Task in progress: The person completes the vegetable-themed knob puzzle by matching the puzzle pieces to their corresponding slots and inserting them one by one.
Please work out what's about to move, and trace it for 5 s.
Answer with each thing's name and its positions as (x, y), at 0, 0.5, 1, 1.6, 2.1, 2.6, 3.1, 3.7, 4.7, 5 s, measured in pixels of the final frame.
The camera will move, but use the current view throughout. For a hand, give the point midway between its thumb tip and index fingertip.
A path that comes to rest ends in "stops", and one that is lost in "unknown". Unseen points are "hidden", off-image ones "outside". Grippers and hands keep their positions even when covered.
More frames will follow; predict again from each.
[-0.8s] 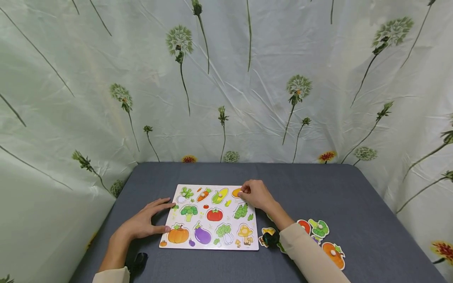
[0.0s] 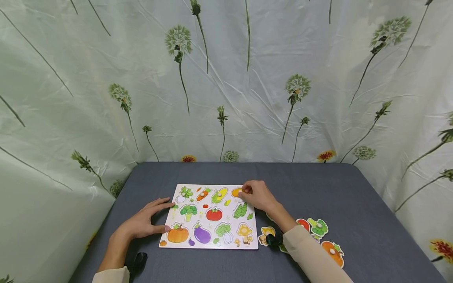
green broccoli puzzle piece: (319, 227) (319, 227) (319, 227) (319, 227) (319, 227) (318, 226) (320, 225) (306, 211) (253, 196) (244, 195)
right hand: (238, 194) (252, 193) (272, 198) (303, 209) (314, 221) (315, 229) (317, 227) (303, 213) (249, 198) (240, 197)

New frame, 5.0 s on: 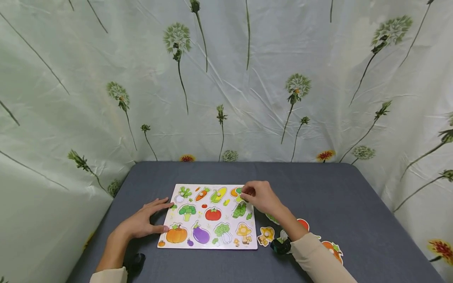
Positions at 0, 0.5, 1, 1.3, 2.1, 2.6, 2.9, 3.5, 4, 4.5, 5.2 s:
green broccoli puzzle piece: (243, 195) (225, 196) (206, 204) (198, 209) (186, 212) stops
right hand: (238, 197) (221, 197) (203, 206) (194, 210) (181, 214) (181, 214) (183, 215) (204, 206) (225, 205) (253, 204) (283, 210)

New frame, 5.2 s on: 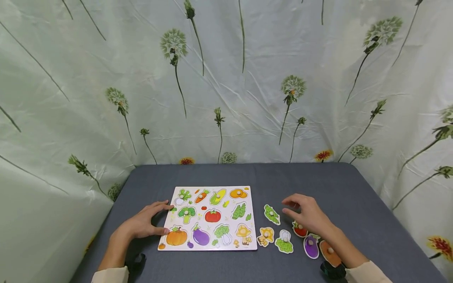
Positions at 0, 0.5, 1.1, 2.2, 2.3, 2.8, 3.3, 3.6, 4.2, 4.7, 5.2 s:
red tomato puzzle piece: (300, 230) (300, 230) (300, 228) (298, 227) (297, 225) (285, 218) (273, 212) (266, 209) (250, 205) (236, 206) (220, 210)
right hand: (281, 210) (292, 219) (297, 228) (297, 228) (296, 227) (284, 219) (271, 213) (265, 211) (248, 207) (234, 208) (219, 211)

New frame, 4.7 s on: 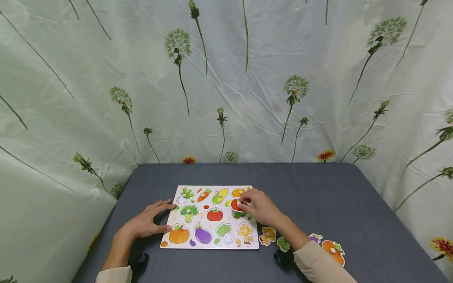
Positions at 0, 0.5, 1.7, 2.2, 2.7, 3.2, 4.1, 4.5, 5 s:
red tomato puzzle piece: (238, 205) (222, 209) (214, 215) stops
right hand: (236, 207) (221, 210) (211, 216) (211, 217) (215, 211) (230, 204) (258, 206) (266, 210) (271, 215)

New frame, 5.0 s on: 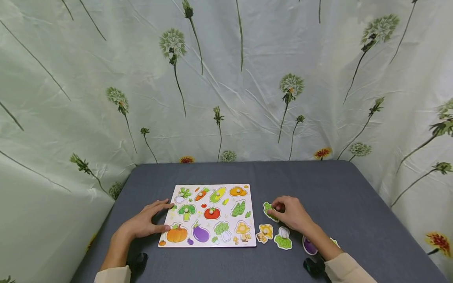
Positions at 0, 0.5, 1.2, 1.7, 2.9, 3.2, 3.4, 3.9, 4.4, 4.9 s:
green pea pod puzzle piece: (271, 211) (271, 211) (273, 204) (267, 202) (240, 208) stops
right hand: (268, 213) (268, 215) (272, 205) (265, 203) (239, 208) (236, 208) (235, 209) (236, 210) stops

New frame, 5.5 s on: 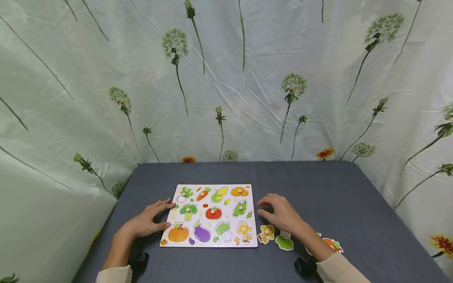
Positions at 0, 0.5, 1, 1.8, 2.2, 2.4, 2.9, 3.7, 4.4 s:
orange pumpkin puzzle piece: (332, 247) (332, 247) (332, 247) (332, 247) (333, 252) (333, 252) (331, 240) (300, 221) (265, 215)
right hand: (256, 211) (279, 213) (305, 223) (322, 245) (327, 252) (329, 253) (328, 243) (298, 225) (263, 218)

